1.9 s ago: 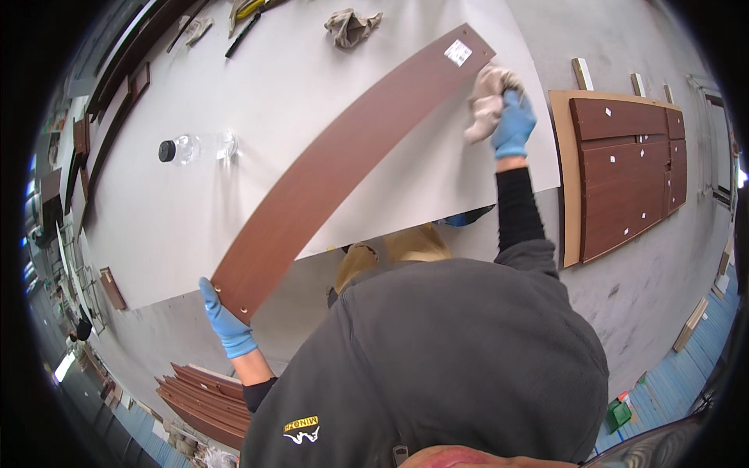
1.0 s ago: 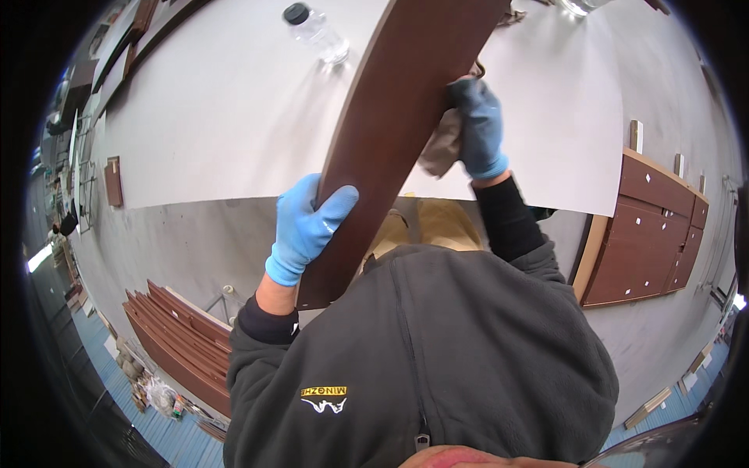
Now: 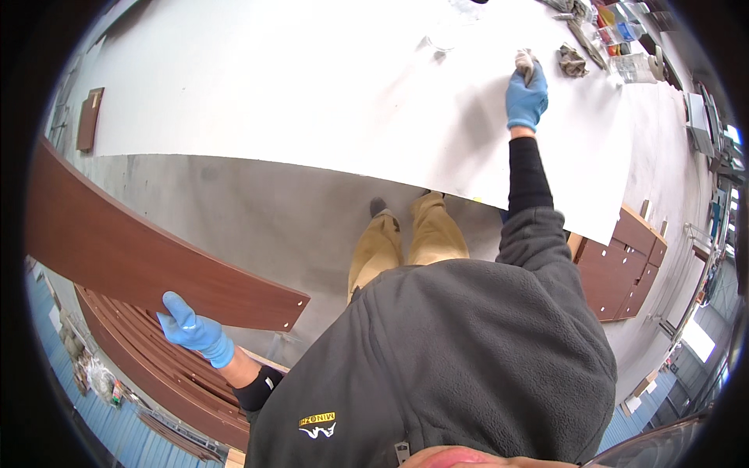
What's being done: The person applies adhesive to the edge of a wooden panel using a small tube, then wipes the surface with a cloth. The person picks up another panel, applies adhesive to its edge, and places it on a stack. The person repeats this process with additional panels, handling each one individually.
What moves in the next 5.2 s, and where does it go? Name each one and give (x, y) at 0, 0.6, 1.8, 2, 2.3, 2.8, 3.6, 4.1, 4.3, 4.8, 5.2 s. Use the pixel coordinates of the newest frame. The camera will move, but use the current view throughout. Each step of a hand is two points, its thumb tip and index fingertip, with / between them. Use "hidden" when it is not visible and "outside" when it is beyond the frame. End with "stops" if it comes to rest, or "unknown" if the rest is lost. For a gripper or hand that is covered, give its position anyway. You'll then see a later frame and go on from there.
long narrow brown wooden panel with white label: (135, 260) (141, 257) (582, 17) (585, 71) (568, 151) (547, 180) (534, 181) stops
large beige wiping cloth: (524, 63) (238, 220) (626, 134) (608, 114) (659, 172) (624, 100) (617, 114) stops
left hand: (166, 297)/(159, 278) (164, 295)/(153, 274) (595, 118)/(584, 105) (597, 133)/(592, 121) (579, 159)/(561, 151) (556, 165)/(535, 158) (506, 105)/(506, 88) (486, 95)/(488, 89) (483, 94)/(485, 88) (586, 134)/(583, 130) (615, 176)/(616, 165)
right hand: (506, 64)/(507, 58) (263, 229)/(244, 220) (606, 142)/(612, 131) (602, 125)/(605, 116) (659, 172)/(659, 170) (610, 95)/(619, 85) (546, 7)/outside outside (566, 11)/outside (572, 148)/(572, 134) (620, 178)/(623, 171)

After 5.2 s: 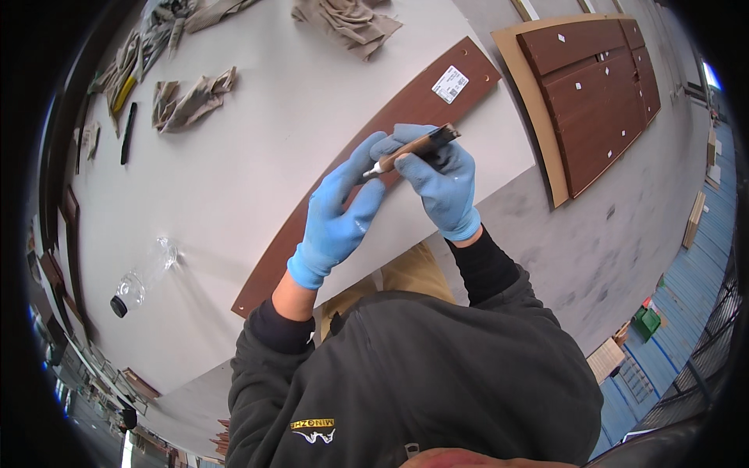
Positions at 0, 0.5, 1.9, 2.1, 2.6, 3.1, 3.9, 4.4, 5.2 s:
long narrow brown wooden panel with white label: (357, 164) (386, 130) (395, 114) (395, 116) (396, 116) (396, 118) (395, 122) (397, 123) (387, 132)
small brown adhesive tube with white nozzle: (412, 150) (470, 127) (458, 91) (458, 91) (457, 91) (458, 92) (458, 91) (455, 92) (478, 108)
left hand: (376, 181)/(377, 143) (432, 129)/(437, 117) (435, 125)/(439, 117) (436, 127)/(439, 116) (436, 125)/(439, 114) (436, 127)/(440, 112) (435, 128)/(439, 113) (436, 127)/(439, 114) (395, 101)/(414, 121)
right hand: (392, 167)/(393, 141) (446, 133)/(453, 114) (434, 86)/(442, 78) (434, 87)/(442, 78) (433, 86)/(442, 76) (433, 86)/(441, 77) (436, 82)/(443, 76) (431, 87)/(440, 78) (456, 108)/(454, 103)

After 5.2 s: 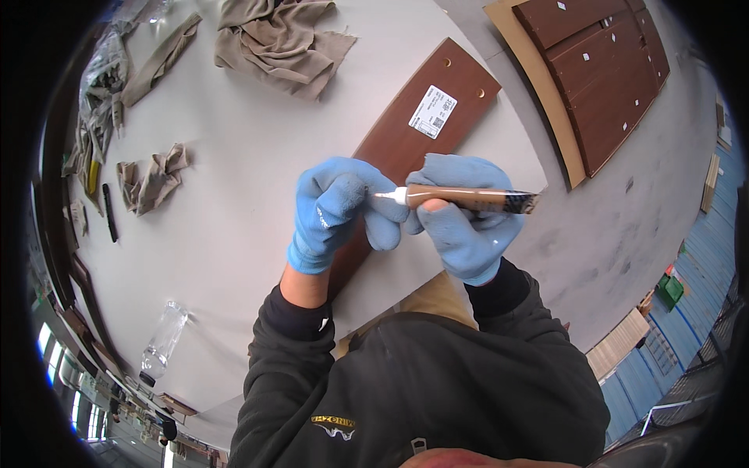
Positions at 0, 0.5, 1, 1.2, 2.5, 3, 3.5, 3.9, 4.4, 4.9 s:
long narrow brown wooden panel with white label: (369, 175) (369, 175) (369, 175) (369, 175) (355, 202) (357, 202) (334, 241) (327, 259) (329, 254) (319, 238)
small brown adhesive tube with white nozzle: (459, 198) (449, 242) (448, 247) (445, 219) (433, 90) (495, 49) (291, 157) hidden hidden hidden
left hand: (350, 181)/(385, 190) (342, 211)/(370, 212) (349, 219)/(370, 220) (357, 227)/(377, 224) (371, 201)/(369, 184) (371, 199)/(369, 183) (366, 215)/(366, 196) (311, 302)/(263, 280) (331, 305)/(277, 275) (313, 322)/(252, 295)
right hand: (425, 206)/(423, 190) (401, 246)/(402, 234) (395, 256)/(397, 236) (395, 238)/(393, 219) (423, 90)/(421, 87) (481, 46)/(477, 44) (289, 161)/(265, 139) (153, 208)/(135, 216) (167, 210)/(145, 204) (395, 301)/(413, 276)

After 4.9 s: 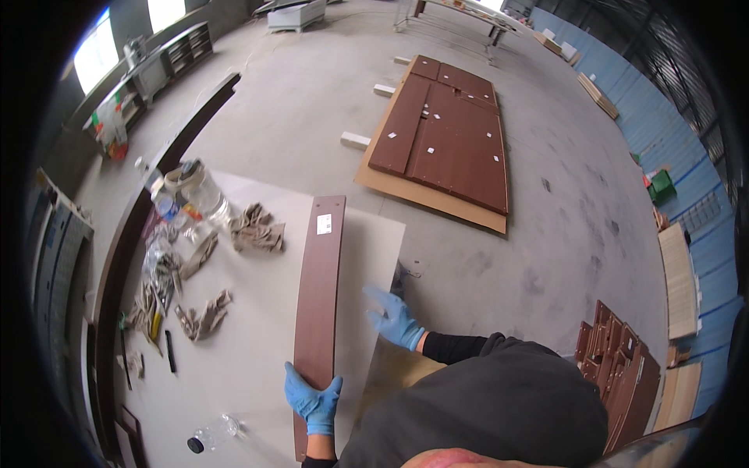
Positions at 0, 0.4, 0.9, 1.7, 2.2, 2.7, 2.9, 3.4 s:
long narrow brown wooden panel with white label: (316, 316) (422, 217) (485, 216) (514, 157) (447, 103) (390, 69) (369, 54) (351, 30)
left hand: (339, 380)/(287, 363) (411, 322)/(366, 292) (473, 275)/(448, 234) (486, 170)/(471, 148) (385, 119)/(379, 129) (341, 79)/(340, 86) (325, 60)/(323, 67) (307, 37)/(307, 39)
right hand: (367, 315)/(365, 294) (408, 278)/(391, 271) (472, 242)/(463, 238) (515, 162)/(508, 161) (455, 104)/(449, 105) (402, 70)/(397, 72) (383, 57)/(378, 60) (363, 32)/(361, 34)

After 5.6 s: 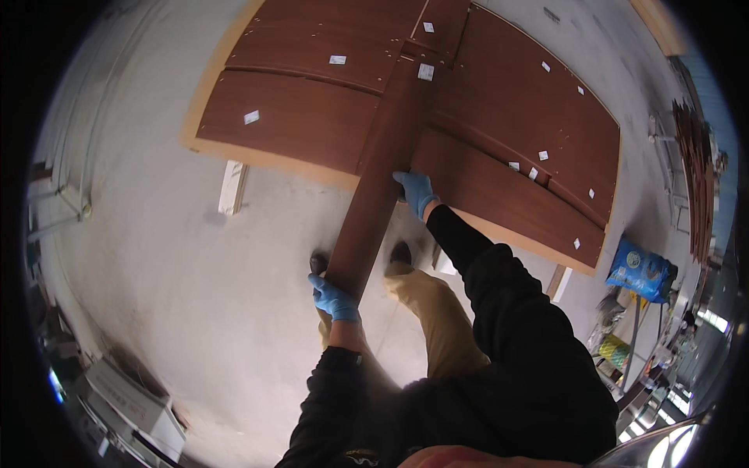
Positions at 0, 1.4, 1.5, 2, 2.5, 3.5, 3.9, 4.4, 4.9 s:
long narrow brown wooden panel with white label: (385, 164) (382, 143) (382, 140) (383, 136) (381, 144) (384, 137) (386, 141) (362, 132) (364, 71)
left hand: (309, 270)/(325, 270) (341, 191)/(349, 192) (343, 190)/(350, 191) (346, 190)/(350, 192) (347, 191)/(351, 192) (355, 181)/(355, 183) (357, 190)/(357, 192) (320, 214)/(322, 213) (278, 237)/(285, 232)
right hand: (393, 171)/(392, 169) (391, 129)/(403, 125) (390, 131)/(403, 124) (387, 139)/(396, 129) (392, 139)/(397, 129) (389, 155)/(391, 146) (391, 172)/(387, 162) (394, 269)/(391, 261) (435, 337)/(433, 334)

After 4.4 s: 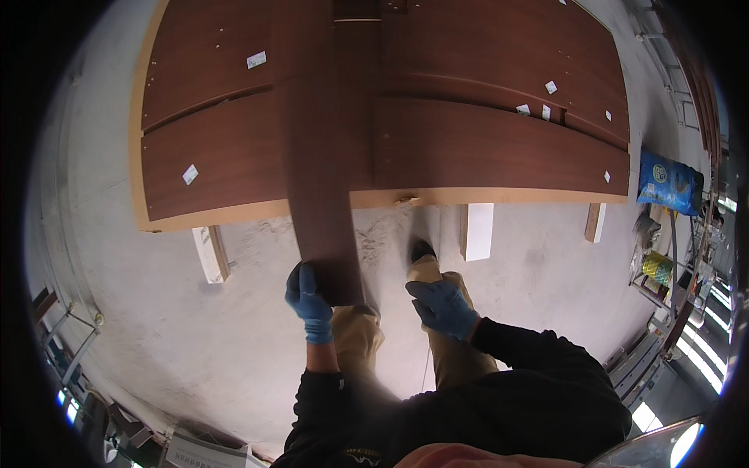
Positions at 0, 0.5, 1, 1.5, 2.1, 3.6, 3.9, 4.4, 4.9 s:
long narrow brown wooden panel with white label: (314, 135) (195, 79) hidden (721, 305) (725, 266) (735, 199) (737, 188) hidden hidden
left hand: (303, 269)/(306, 262) (243, 426)/(249, 404) unknown
right hand: (421, 303)/(413, 294) (490, 363)/(487, 357) (522, 408)/(515, 407) (579, 401)/(575, 398) (633, 353)/(627, 351) (731, 232)/(728, 225) (733, 214)/(731, 208) (732, 176)/(728, 172) unknown

